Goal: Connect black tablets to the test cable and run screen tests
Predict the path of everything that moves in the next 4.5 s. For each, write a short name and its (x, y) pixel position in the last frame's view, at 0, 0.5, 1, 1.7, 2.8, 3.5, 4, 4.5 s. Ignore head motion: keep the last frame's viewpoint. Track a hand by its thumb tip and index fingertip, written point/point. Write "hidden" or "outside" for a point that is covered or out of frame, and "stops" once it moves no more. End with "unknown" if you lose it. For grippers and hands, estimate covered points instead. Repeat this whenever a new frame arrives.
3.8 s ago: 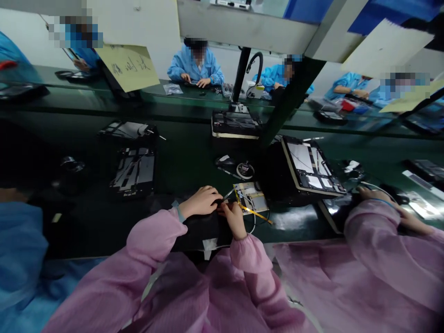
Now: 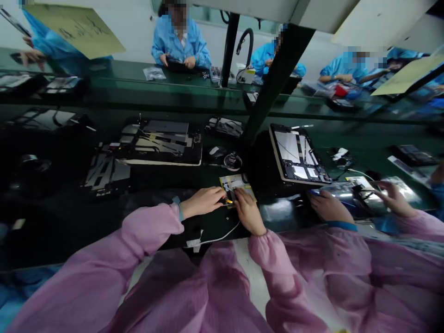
left hand: (223, 202)/(223, 199) (218, 201)/(219, 201) (219, 202)/(217, 203) (219, 200)/(217, 202) (219, 201)/(216, 204) (218, 201)/(216, 203) (218, 201)/(218, 202) (225, 213)/(230, 211)
right hand: (235, 199)/(232, 190) (234, 204)/(230, 194) (230, 203)/(225, 196) (228, 202)/(223, 194) (227, 202)/(223, 194) (226, 204)/(222, 197) (222, 205)/(218, 200) (248, 221)/(245, 214)

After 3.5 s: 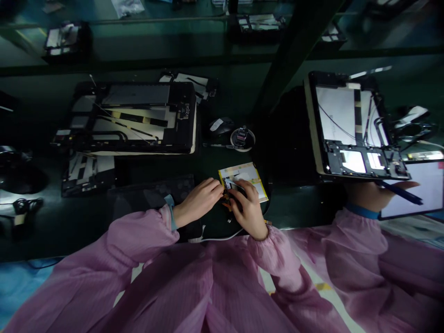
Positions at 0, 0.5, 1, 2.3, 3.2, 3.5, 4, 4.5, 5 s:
left hand: (222, 195)/(221, 195) (222, 196)/(222, 195) (229, 216)/(236, 211) (210, 218)/(213, 220) (212, 211)/(213, 214) stops
right hand: (232, 199)/(227, 190) (227, 200)/(223, 193) (259, 221)/(256, 210) (218, 211)/(215, 215) (219, 211)/(211, 211) (220, 211)/(211, 211) stops

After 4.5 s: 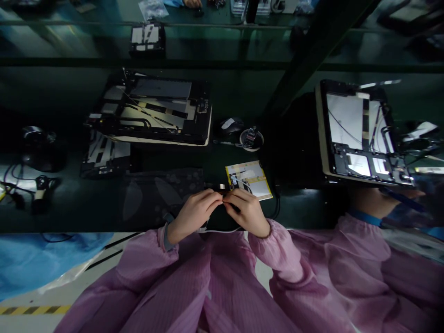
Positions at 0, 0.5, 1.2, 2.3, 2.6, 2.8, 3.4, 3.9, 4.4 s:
left hand: (221, 200)/(222, 203) (221, 200)/(222, 203) (220, 200)/(222, 202) (221, 199)/(223, 203) (217, 203)/(222, 194) (138, 172)/(137, 162) (124, 163)/(115, 149) (142, 229)/(130, 207) (152, 213)/(142, 196)
right hand: (225, 203)/(221, 203) (227, 201)/(221, 201) (226, 202)/(222, 202) (226, 201)/(224, 205) (226, 199)/(225, 204) (229, 198)/(224, 194) (255, 169)/(251, 166) (250, 177)/(247, 169) (252, 178)/(245, 169)

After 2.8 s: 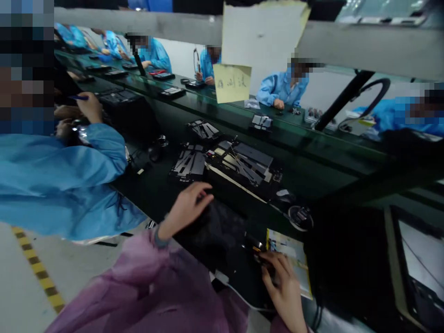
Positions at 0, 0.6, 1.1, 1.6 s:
yellow-edged silver battery with test leads: (289, 261) (283, 261) stops
left hand: (216, 199)/(216, 191) (192, 181)/(193, 170) (177, 242)/(181, 217) (191, 233)/(192, 213)
right hand: (266, 267)/(262, 258) (298, 252)/(293, 246) (289, 258)/(286, 247) (291, 260)/(285, 246)

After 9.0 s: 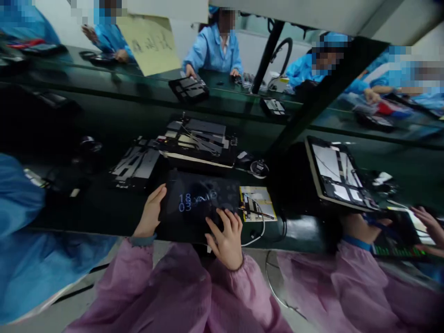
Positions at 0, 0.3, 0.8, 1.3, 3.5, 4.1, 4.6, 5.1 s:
right hand: (210, 230)/(209, 216) (213, 217)/(210, 203) (208, 209)/(213, 192) (202, 234)/(198, 222) (244, 205)/(243, 206) (243, 204)/(239, 203) (246, 207)/(244, 202) (242, 205)/(239, 202)

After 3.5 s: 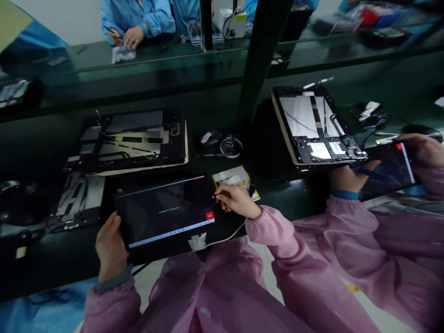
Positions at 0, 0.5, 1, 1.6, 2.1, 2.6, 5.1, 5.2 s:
white test cable: (232, 235) (232, 235) (232, 235) (232, 235) (232, 235) (232, 235) (237, 225) (237, 225)
right hand: (218, 196)/(216, 198) (217, 196)/(212, 196) (220, 199)/(216, 194) (216, 197)/(212, 194) (217, 197)/(214, 196) (294, 215)/(282, 203) (217, 196)/(216, 198) (217, 196)/(216, 198)

